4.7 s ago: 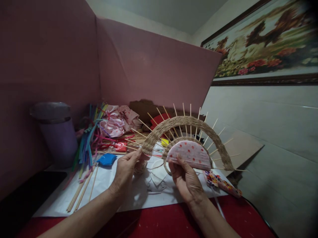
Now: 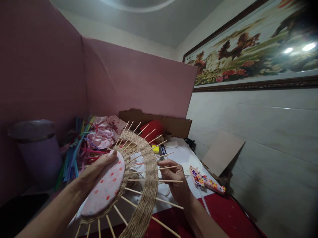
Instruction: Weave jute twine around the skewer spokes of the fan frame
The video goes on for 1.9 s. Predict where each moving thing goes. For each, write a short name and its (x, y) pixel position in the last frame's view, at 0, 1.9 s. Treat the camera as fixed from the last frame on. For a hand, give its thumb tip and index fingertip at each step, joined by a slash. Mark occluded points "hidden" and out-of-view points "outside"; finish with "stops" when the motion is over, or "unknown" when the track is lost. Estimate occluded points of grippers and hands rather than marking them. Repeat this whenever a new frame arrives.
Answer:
right hand: (163, 166)/(161, 164) (169, 162)/(163, 170)

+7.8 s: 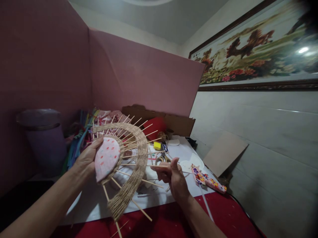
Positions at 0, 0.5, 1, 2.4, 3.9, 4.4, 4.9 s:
woven fan frame with skewer spokes: hidden hidden (117, 152) (118, 149) (118, 130) (116, 130) (114, 130)
jute twine: (151, 159) (150, 160) (151, 165) (147, 163) (153, 155) (154, 161) (147, 169)
right hand: (174, 157)/(152, 168) (175, 159)/(151, 168) (168, 166)/(155, 169) (168, 163)/(148, 170) (159, 164)/(151, 175) (156, 170)/(152, 170) (149, 180)/(145, 171)

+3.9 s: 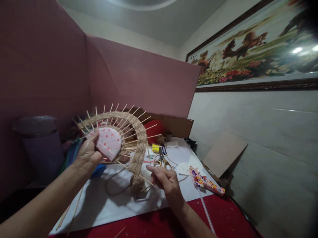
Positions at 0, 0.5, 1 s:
jute twine: (150, 159) (151, 165) (144, 173)
right hand: (156, 168)/(148, 180) (153, 174)/(149, 174) (146, 185)/(142, 175)

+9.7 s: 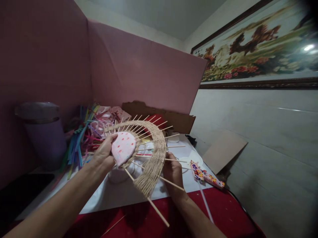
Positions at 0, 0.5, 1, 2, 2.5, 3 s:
woven fan frame with skewer spokes: (136, 147) (139, 137) (159, 145) (153, 173) (149, 174) (153, 169)
jute twine: (165, 155) (142, 162) (113, 169) hidden hidden hidden
left hand: (120, 136)/(124, 133) (119, 135)/(125, 131) (140, 143)/(144, 141) unknown

